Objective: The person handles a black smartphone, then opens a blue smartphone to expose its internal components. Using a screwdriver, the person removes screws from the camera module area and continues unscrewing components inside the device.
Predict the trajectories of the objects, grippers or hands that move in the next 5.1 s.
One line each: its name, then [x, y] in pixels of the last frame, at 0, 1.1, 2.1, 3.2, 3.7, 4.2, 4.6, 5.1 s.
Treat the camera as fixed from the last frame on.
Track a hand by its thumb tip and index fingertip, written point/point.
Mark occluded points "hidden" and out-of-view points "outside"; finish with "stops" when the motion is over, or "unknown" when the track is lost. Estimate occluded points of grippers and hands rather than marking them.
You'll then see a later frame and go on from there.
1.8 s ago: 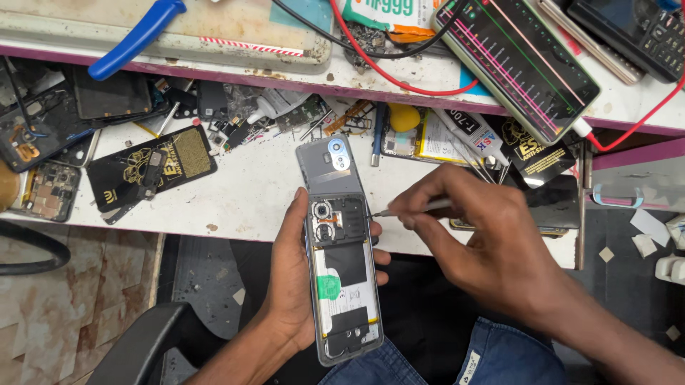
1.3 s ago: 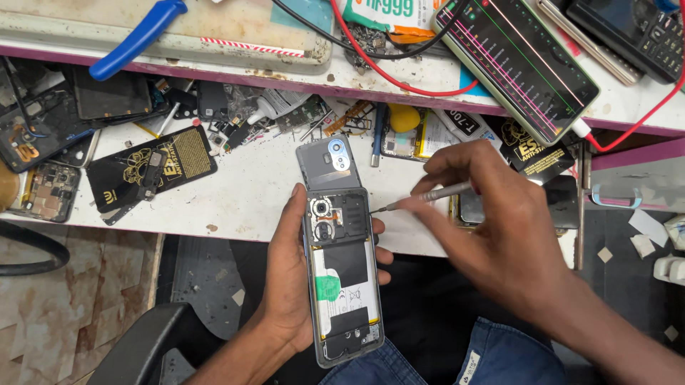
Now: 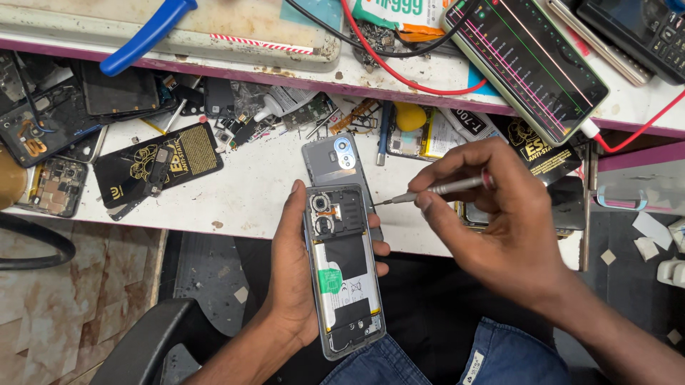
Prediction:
silver precision screwdriver: [435, 190] [425, 184] [436, 190] [432, 179] [430, 181] [421, 192] [418, 190] [428, 192]
left hand: [295, 188]/[367, 203] [302, 185]/[368, 195] [310, 189]/[378, 205] [305, 190]/[376, 210] [300, 190]/[369, 209] [299, 189]/[373, 203] [299, 187]/[368, 200] [308, 191]/[376, 203]
right hand: [427, 199]/[444, 172] [418, 189]/[431, 166] [415, 203]/[426, 179] [428, 193]/[440, 164] [425, 190]/[435, 165] [405, 202]/[408, 180] [408, 199]/[412, 177] [418, 198]/[429, 177]

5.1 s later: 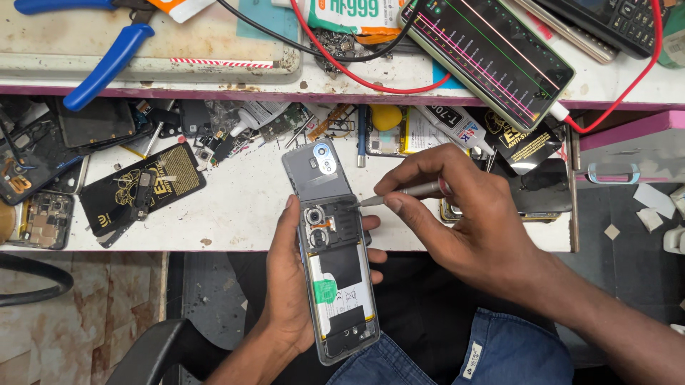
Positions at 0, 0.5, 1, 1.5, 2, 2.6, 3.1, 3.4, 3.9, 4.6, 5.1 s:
opened smartphone with exposed battery: [339, 278] [342, 282] [345, 291] [345, 288] [344, 288] [344, 290] [331, 284] [336, 283] stops
silver precision screwdriver: [402, 195] [404, 205] [404, 200] [395, 201] [394, 200] [401, 195] [410, 189] [398, 195] [401, 190] [387, 219] [385, 221]
left hand: [287, 203]/[360, 207] [291, 207]/[355, 195] [298, 211]/[362, 205] [296, 209]/[361, 204] [295, 208]/[359, 204] [296, 207]/[362, 205] [269, 209]/[348, 215] [278, 207]/[355, 211] [278, 203]/[349, 205] [280, 202]/[359, 212] [281, 201]/[359, 215]
right hand: [394, 201]/[402, 179] [382, 212]/[402, 196] [379, 220]/[390, 192] [393, 221]/[387, 188] [397, 213]/[389, 182] [391, 205]/[395, 175] [400, 193]/[409, 169] [383, 202]/[387, 183] [388, 197]/[394, 177] [379, 226]/[384, 201] [379, 226]/[386, 203]

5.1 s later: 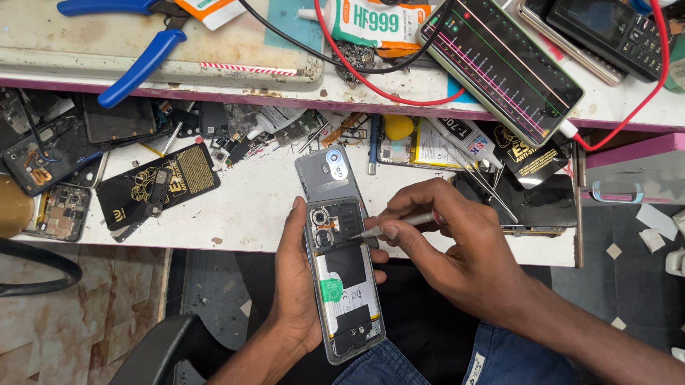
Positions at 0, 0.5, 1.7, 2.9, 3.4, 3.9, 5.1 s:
silver precision screwdriver: [396, 225] [402, 244] [401, 221] [415, 207] [403, 209] [415, 207] [393, 241]
left hand: [294, 202]/[368, 219] [300, 201]/[370, 219] [296, 205]/[368, 218] [283, 208]/[359, 215] [292, 205]/[362, 215] [294, 206]/[362, 214] [307, 213]/[373, 228]
right hand: [390, 230]/[397, 208] [382, 258]/[383, 239] [404, 231]/[398, 205] [404, 209]/[416, 189] [391, 215]/[395, 197] [407, 209]/[412, 192] [377, 257]/[382, 226]

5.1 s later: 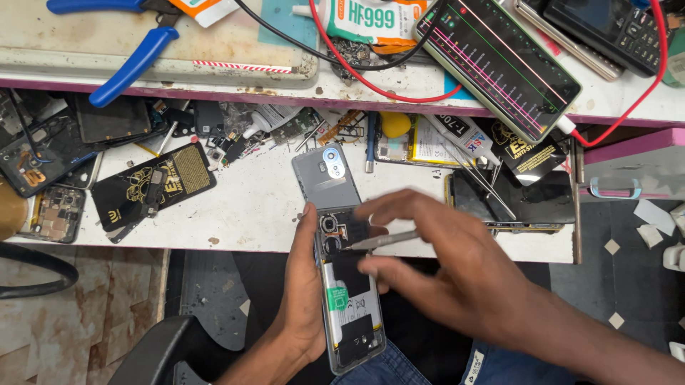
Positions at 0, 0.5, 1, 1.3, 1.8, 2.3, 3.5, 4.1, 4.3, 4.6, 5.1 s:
silver precision screwdriver: [391, 238] [385, 237] [387, 228] [385, 231] [407, 216] [398, 200] [394, 211] [393, 227] [393, 215] [395, 215] [396, 209]
left hand: [304, 211]/[371, 226] [304, 208]/[369, 226] [301, 210]/[365, 224] [299, 209]/[366, 226] [287, 204]/[359, 217] [289, 207]/[359, 210] [300, 206]/[370, 220] [307, 211]/[375, 234] [308, 214]/[374, 225] stops
right hand: [374, 255]/[379, 224] [387, 248]/[374, 218] [392, 243]/[377, 209] [386, 246]/[379, 216] [398, 222]/[405, 194] [390, 203]/[394, 185] [393, 216]/[393, 199] [384, 245]/[379, 213] [393, 229]/[383, 189] [394, 226]/[389, 188] [400, 218]/[396, 183]

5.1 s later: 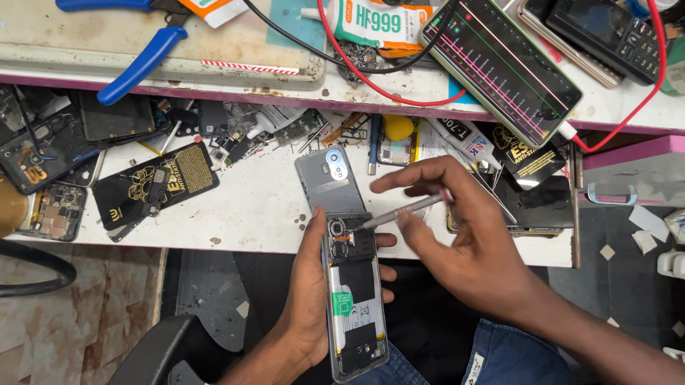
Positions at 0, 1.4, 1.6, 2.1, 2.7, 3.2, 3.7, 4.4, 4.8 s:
opened smartphone with exposed battery: [354, 297] [344, 280] [343, 280] [352, 287] [357, 293] [358, 298] stops
silver precision screwdriver: [400, 212] [404, 211] [414, 199] [408, 208] [413, 214] stops
left hand: [313, 213]/[378, 223] [294, 204]/[362, 213] [295, 202]/[360, 210] [315, 205]/[371, 200] [323, 212]/[373, 202] [323, 213]/[379, 210] [327, 215]/[382, 215] stops
right hand: [404, 220]/[401, 187] [392, 215]/[399, 193] [406, 203]/[413, 182] [407, 211]/[413, 192] [400, 216]/[417, 201] [397, 227]/[409, 199] [417, 223]/[404, 189] [413, 221]/[406, 188] [407, 216]/[411, 191]

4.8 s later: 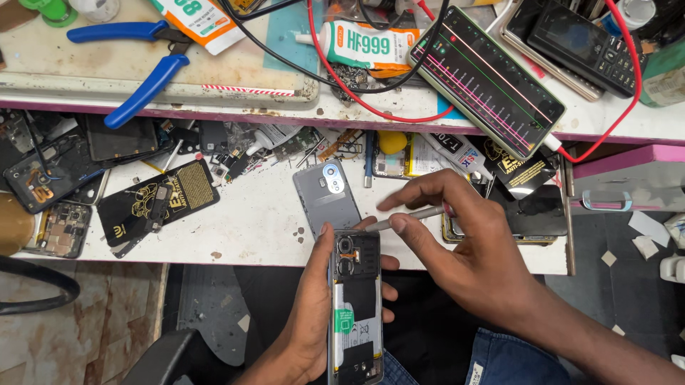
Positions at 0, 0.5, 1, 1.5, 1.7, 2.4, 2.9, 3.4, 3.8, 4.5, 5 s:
opened smartphone with exposed battery: [356, 310] [352, 304] [354, 307] [356, 307] [356, 307] [354, 309] [355, 311] [354, 311] [353, 307] [352, 309] [337, 293]
left hand: [322, 225]/[376, 227] [314, 224]/[370, 242] [318, 227]/[375, 247] [321, 226]/[377, 248] [322, 226]/[379, 250] [319, 225]/[378, 247] [323, 227]/[379, 246] [322, 223]/[379, 248] [321, 223]/[377, 245] [318, 223]/[377, 245] [284, 219]/[359, 232]

